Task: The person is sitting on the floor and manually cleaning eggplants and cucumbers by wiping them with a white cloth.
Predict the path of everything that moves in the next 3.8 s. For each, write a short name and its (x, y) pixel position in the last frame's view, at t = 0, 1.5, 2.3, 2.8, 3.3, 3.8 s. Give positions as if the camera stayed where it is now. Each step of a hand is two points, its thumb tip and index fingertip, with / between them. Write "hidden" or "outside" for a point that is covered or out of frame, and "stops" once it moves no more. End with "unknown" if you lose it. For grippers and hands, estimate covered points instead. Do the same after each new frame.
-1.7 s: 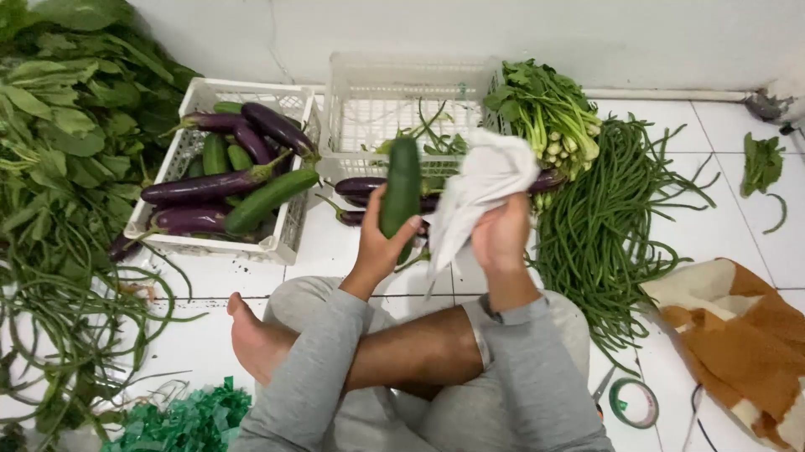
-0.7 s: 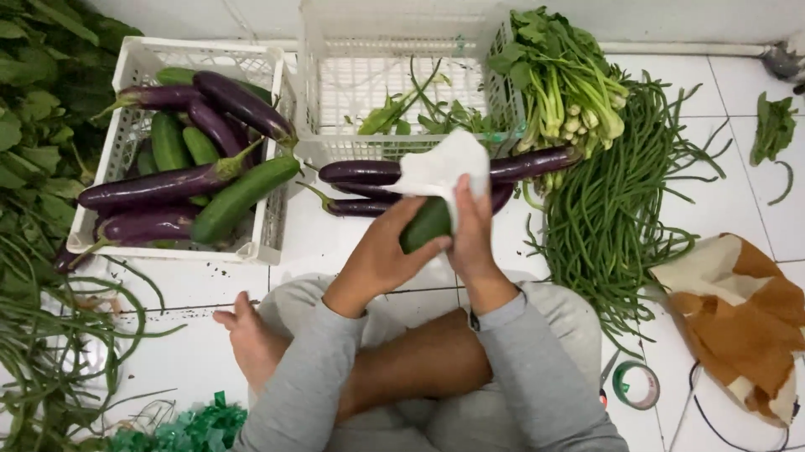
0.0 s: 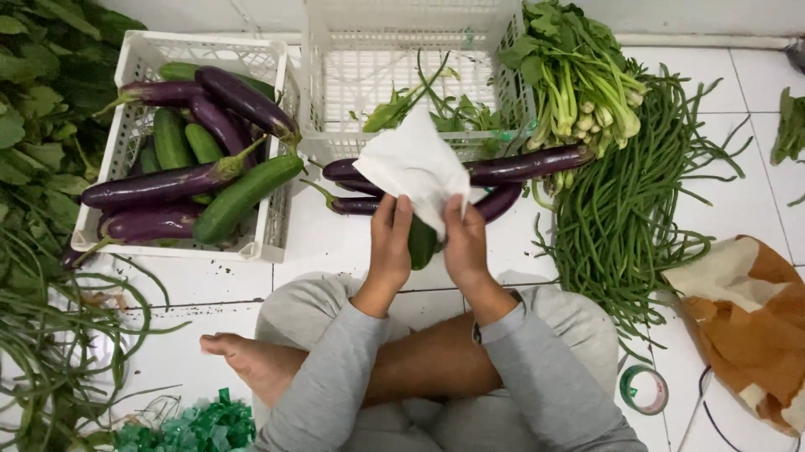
dark green cucumber: (421, 226) (399, 174) (396, 196) (363, 180) (380, 179) (410, 160)
white cloth: (413, 163) (432, 202) (414, 186) (399, 196) (422, 188) (438, 208)
left hand: (400, 200)/(414, 189) (435, 200)/(388, 146) (409, 194)/(394, 170) (366, 181)/(341, 157) (388, 188)/(356, 154) (429, 195)/(383, 131)
right hand: (462, 198)/(431, 211) (448, 206)/(423, 216) (441, 186)/(423, 221) (419, 214)/(403, 209) (441, 210)/(423, 202) (468, 186)/(445, 190)

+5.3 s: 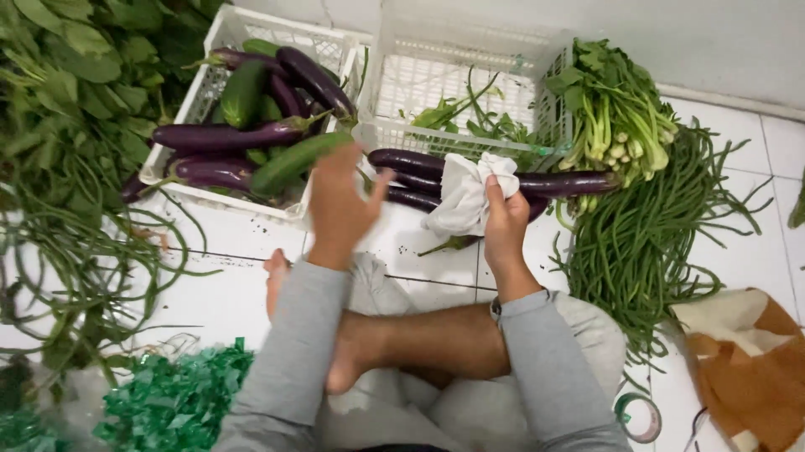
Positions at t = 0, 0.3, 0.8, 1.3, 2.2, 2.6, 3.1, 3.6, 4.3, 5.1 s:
white cloth: (468, 192) (493, 212) (606, 282) (634, 336) (560, 266) (553, 262) (586, 182) (506, 157) (511, 155) (515, 150)
curved purple eggplant: (533, 208) (533, 208) (533, 208) (533, 208) (533, 208) (493, 217) (502, 212) (465, 192) (468, 199) (481, 180)
left hand: (392, 173)/(364, 147) (436, 252)/(427, 216) (426, 283)/(432, 262) (381, 265)/(384, 248) (452, 235)/(451, 207) (456, 237)/(454, 219) (444, 229)/(460, 205) (440, 223)/(449, 195) (461, 231)/(459, 201) (493, 212)/(476, 185)
right hand: (493, 182)/(489, 175) (526, 203)/(525, 195) (624, 297)/(640, 273) (632, 378)/(664, 332) (575, 285)/(585, 260) (572, 279)/(582, 256) (577, 202)/(571, 188) (500, 160)/(522, 144) (511, 177)/(515, 153) (532, 137)/(540, 131)

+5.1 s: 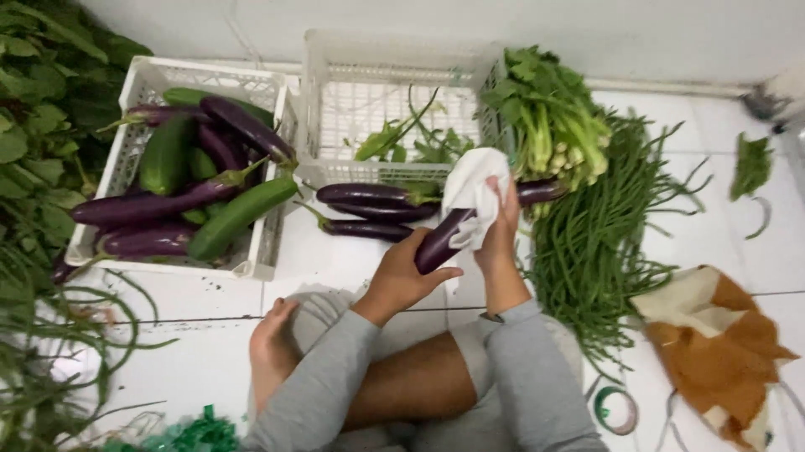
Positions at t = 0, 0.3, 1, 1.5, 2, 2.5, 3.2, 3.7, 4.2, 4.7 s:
white cloth: (475, 191) (463, 187) (487, 203) (492, 200) (473, 198) (469, 192) (472, 213) (501, 168) (394, 207) (394, 239)
curved purple eggplant: (443, 239) (439, 237) (425, 236) (433, 232) (428, 238) (421, 223) (438, 247) (446, 252) (409, 195) (404, 191)
left hand: (462, 271)/(440, 237) (446, 264)/(433, 221) (402, 254)/(412, 227) (404, 251)/(408, 224) (409, 254)/(412, 227) (406, 249)/(402, 212) (421, 268)/(430, 231) (446, 280)/(446, 230) (407, 234)/(399, 203) (433, 240)/(394, 195)
right hand: (490, 178)/(498, 164) (501, 176)/(495, 156) (529, 167)/(512, 165) (539, 181)/(523, 180) (513, 187)/(498, 187) (482, 191)/(493, 163) (508, 183)/(497, 192) (511, 205)/(483, 190) (427, 227)/(424, 249) (426, 240)/(414, 257)

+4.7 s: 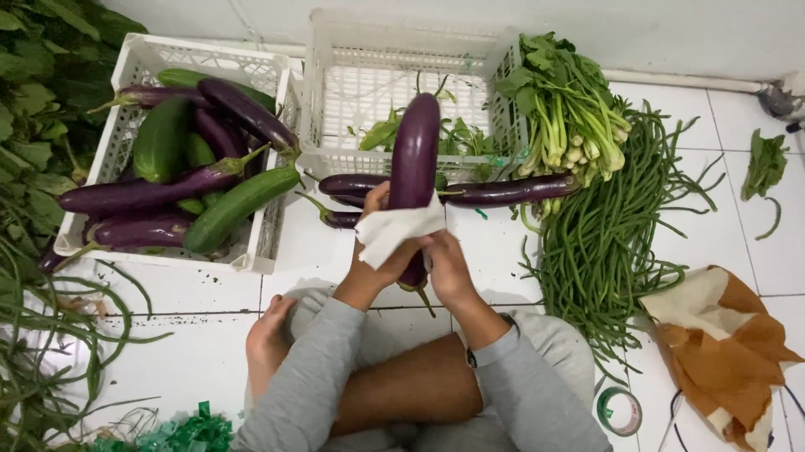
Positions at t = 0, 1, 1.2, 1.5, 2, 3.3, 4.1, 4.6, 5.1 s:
white cloth: (399, 229) (491, 191) (480, 193) (401, 216) (502, 189) (466, 243) (521, 201) (489, 154) (439, 204)
curved purple eggplant: (413, 178) (466, 233) (442, 230) (376, 182) (459, 214) (460, 204) (466, 234) (446, 205) (413, 176)
left hand: (441, 231)/(401, 182) (459, 271)/(453, 222) (460, 258)/(440, 212) (380, 195)/(371, 175) (450, 257)/(439, 208) (460, 243)/(443, 189) (433, 255)/(453, 213) (449, 239)/(432, 197) (419, 225)/(401, 182)
right hand: (432, 231)/(419, 248) (545, 196)/(536, 179) (493, 184)/(504, 151) (416, 224)/(397, 232) (555, 191)/(517, 163) (512, 211)/(481, 192) (559, 179)/(545, 193) (485, 192)/(512, 162) (433, 214)/(426, 222)

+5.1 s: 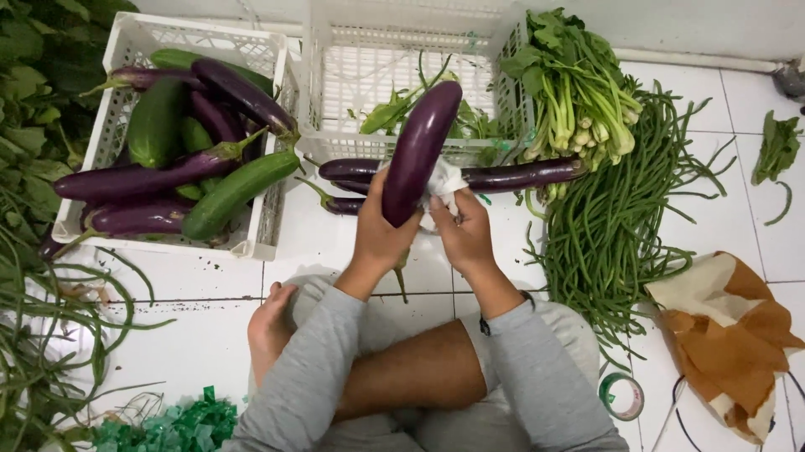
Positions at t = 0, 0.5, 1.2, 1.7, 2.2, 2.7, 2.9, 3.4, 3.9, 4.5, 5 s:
white cloth: (441, 188) (524, 155) (536, 151) (489, 159) (520, 148) (387, 202) (393, 202) (542, 170) (529, 176) (395, 163) (433, 177)
curved purple eggplant: (415, 159) (431, 172) (474, 208) (435, 170) (468, 202) (336, 154) (351, 148) (473, 204) (465, 194) (377, 170) (407, 162)
left hand: (421, 210)/(403, 166) (442, 220)/(421, 173) (460, 247)/(448, 198) (448, 216)/(434, 184) (464, 246)/(452, 199) (315, 175)/(353, 162) (332, 174)/(361, 157) (467, 242)/(453, 192) (468, 240)/(442, 183) (385, 197)/(380, 178) (405, 185)/(394, 154)
right hand: (435, 199)/(429, 208) (530, 166)/(525, 157) (561, 177)/(539, 157) (499, 188)/(484, 218) (546, 187)/(518, 162) (396, 237)/(371, 226) (401, 244)/(379, 225) (560, 187)/(536, 165) (577, 166)/(546, 145) (424, 209)/(393, 194) (435, 215)/(414, 193)

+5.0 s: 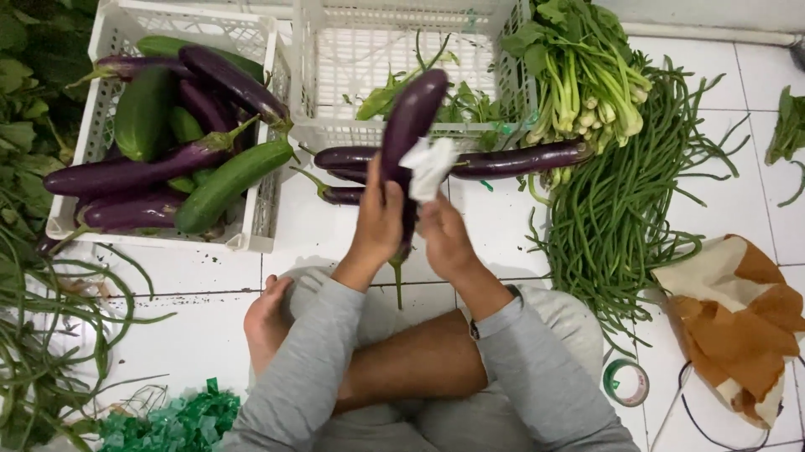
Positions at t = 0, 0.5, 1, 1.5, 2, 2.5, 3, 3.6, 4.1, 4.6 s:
white cloth: (429, 166) (492, 151) (371, 195) (495, 149) (416, 168) (365, 204) (410, 207) (487, 187) (487, 175) (466, 154)
curved purple eggplant: (401, 151) (448, 173) (331, 134) (445, 190) (383, 165) (323, 154) (378, 161) (452, 186) (447, 221) (444, 198)
left hand: (399, 175)/(388, 143) (445, 208)/(429, 163) (334, 156)/(328, 138) (448, 218)/(445, 181) (370, 176)/(396, 158) (297, 160)/(353, 133) (372, 183)/(369, 147) (456, 235)/(440, 171) (459, 244)/(452, 191) (453, 218)/(445, 178)
right hand: (431, 205)/(410, 182) (506, 177)/(475, 156) (390, 227)/(367, 202) (482, 179)/(516, 132) (414, 213)/(403, 194) (427, 215)/(394, 207) (429, 200)/(413, 235) (498, 168)/(491, 174) (521, 158)/(509, 171) (496, 158)/(489, 120)

